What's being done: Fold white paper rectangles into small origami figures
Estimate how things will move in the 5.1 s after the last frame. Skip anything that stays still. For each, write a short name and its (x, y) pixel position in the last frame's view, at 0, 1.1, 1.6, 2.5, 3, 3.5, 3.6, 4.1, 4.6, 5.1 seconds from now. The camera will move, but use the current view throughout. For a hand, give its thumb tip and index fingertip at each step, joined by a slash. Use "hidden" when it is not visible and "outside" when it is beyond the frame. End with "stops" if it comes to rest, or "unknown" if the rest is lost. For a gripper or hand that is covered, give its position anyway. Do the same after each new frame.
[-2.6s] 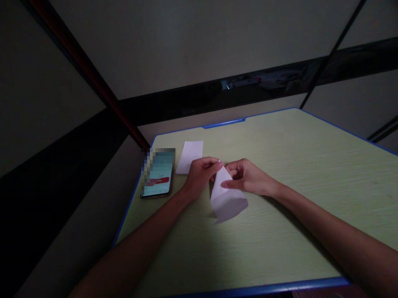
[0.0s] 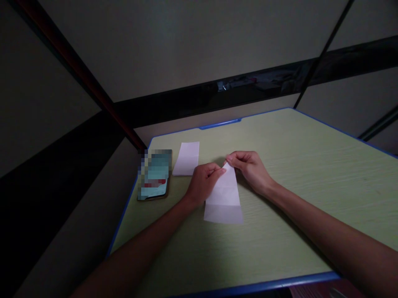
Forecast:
white paper sheet with folds: (224, 195) (227, 188) (229, 191) (232, 176) (229, 182) (229, 187) (229, 188) (221, 187) (221, 184) (218, 167)
left hand: (225, 169)/(220, 180) (224, 168)/(217, 180) (222, 172)/(219, 181) (217, 168)/(217, 175) (216, 172)/(217, 178) (222, 174)/(222, 179) (223, 176)/(222, 180) (217, 174)/(212, 177) (215, 172)/(210, 175) (209, 161)/(207, 164)
right hand: (226, 157)/(228, 168) (231, 151)/(236, 163) (248, 139)/(247, 149) (236, 149)/(239, 155) (232, 164)/(233, 165) (230, 168)/(230, 170) (229, 170)/(229, 171) (236, 167)/(239, 170) (242, 162)/(246, 163) (229, 160)/(231, 163)

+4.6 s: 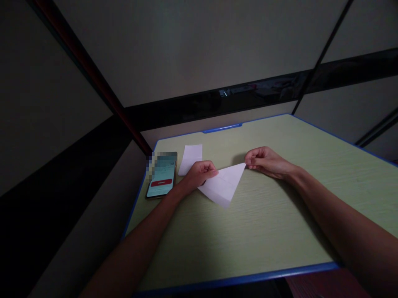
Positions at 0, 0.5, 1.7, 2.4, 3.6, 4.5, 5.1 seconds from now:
white paper sheet with folds: (224, 184) (221, 168) (225, 186) (225, 196) (224, 189) stops
left hand: (219, 173)/(214, 175) (213, 162)/(211, 165) (222, 169)/(222, 175) (229, 174)/(224, 180) stops
right hand: (244, 163)/(247, 164) (231, 161)/(233, 164) (225, 175)/(228, 178) (237, 172)/(229, 170) (225, 171)/(231, 173) stops

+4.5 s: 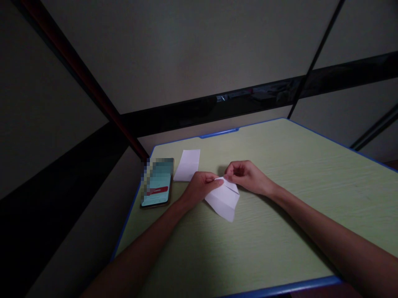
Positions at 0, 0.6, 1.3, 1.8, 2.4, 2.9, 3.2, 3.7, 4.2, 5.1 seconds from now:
white paper sheet with folds: (224, 198) (224, 198) (223, 191) (222, 187) (221, 184) (222, 180) (220, 181) (233, 198) (235, 202) (218, 170)
left hand: (225, 181)/(222, 188) (224, 180)/(222, 187) (221, 176)/(220, 182) (218, 173)/(216, 181) (217, 172)/(217, 176) (215, 171)/(214, 179) (214, 170)/(212, 176) (224, 180)/(220, 189) (224, 179)/(217, 186) (204, 164)/(201, 177)
right hand: (225, 178)/(230, 179) (224, 179)/(229, 178) (225, 171)/(228, 174) (224, 171)/(229, 178) (224, 173)/(228, 178) (222, 172)/(231, 179) (224, 168)/(235, 180) (224, 179)/(231, 185) (228, 180)/(234, 186) (225, 168)/(225, 168)

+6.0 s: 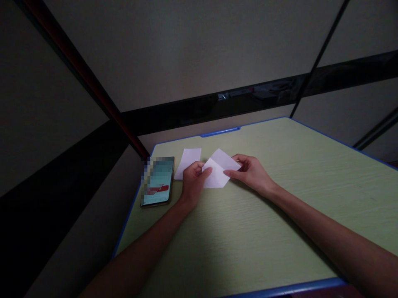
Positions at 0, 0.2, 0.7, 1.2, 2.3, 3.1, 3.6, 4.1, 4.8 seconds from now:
white paper sheet with folds: (220, 169) (226, 171) (222, 172) (220, 171) (225, 177) (216, 185) (216, 186) (214, 182) (213, 182)
left hand: (214, 169)/(211, 170) (224, 176)/(219, 175) (216, 169)/(212, 178) (212, 166)/(207, 177) (222, 172)/(222, 175) (210, 166)/(207, 176) (210, 164)/(220, 174) (213, 165)/(217, 174) (211, 163)/(215, 171)
right hand: (225, 171)/(228, 166) (230, 164)/(232, 163) (223, 174)/(225, 163) (224, 173)/(224, 161) (226, 169)/(224, 174) (224, 186)/(214, 179) (221, 186)/(216, 183) (217, 193)/(216, 184) (215, 185)/(230, 185)

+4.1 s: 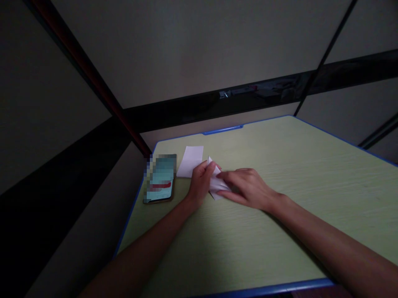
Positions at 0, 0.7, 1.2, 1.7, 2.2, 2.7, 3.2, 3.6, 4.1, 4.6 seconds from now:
white paper sheet with folds: (216, 180) (216, 180) (217, 181) (218, 182) (221, 185) (222, 184) (222, 185) (217, 179) (223, 173) (223, 177)
left hand: (216, 163)/(219, 171) (214, 161)/(218, 168) (215, 163)/(220, 169) (218, 164)/(222, 172) (221, 167)/(222, 173) (218, 167)/(220, 171) (218, 167)/(220, 172) (211, 163)/(212, 166) (213, 161)/(215, 163) (213, 161)/(217, 164)
right hand: (220, 191)/(219, 181) (218, 182)/(233, 183) (216, 182)/(224, 185) (217, 183)/(228, 185) (218, 184)/(231, 184) (220, 181)/(230, 186) (221, 181)/(229, 187) (218, 185)/(219, 181) (230, 173)/(222, 176) (233, 177)/(213, 165)

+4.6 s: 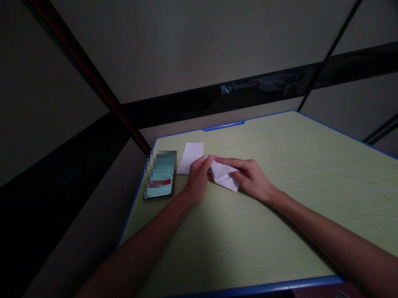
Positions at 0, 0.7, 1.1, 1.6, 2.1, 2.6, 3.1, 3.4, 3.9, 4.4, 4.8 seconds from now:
white paper sheet with folds: (225, 174) (225, 174) (225, 175) (224, 175) (224, 174) (222, 168) (225, 175) (223, 178) (224, 179) (223, 181) (225, 183)
left hand: (214, 157)/(218, 161) (214, 158)/(219, 161) (214, 159)/(220, 162) (213, 158)/(218, 162) (213, 158)/(217, 163) (218, 161)/(212, 170) (220, 164)/(218, 171) (221, 164)/(219, 174) (223, 167)/(221, 174) (228, 171)/(227, 172) (230, 173)/(231, 173)
right hand: (234, 174)/(214, 161) (233, 174)/(219, 178) (233, 175)/(219, 179) (232, 174)/(220, 180) (232, 174)/(218, 177) (233, 171)/(219, 162) (226, 165)/(230, 172) (224, 172)/(229, 176) (223, 176)/(229, 177) (228, 165)/(231, 167) (227, 167)/(231, 169)

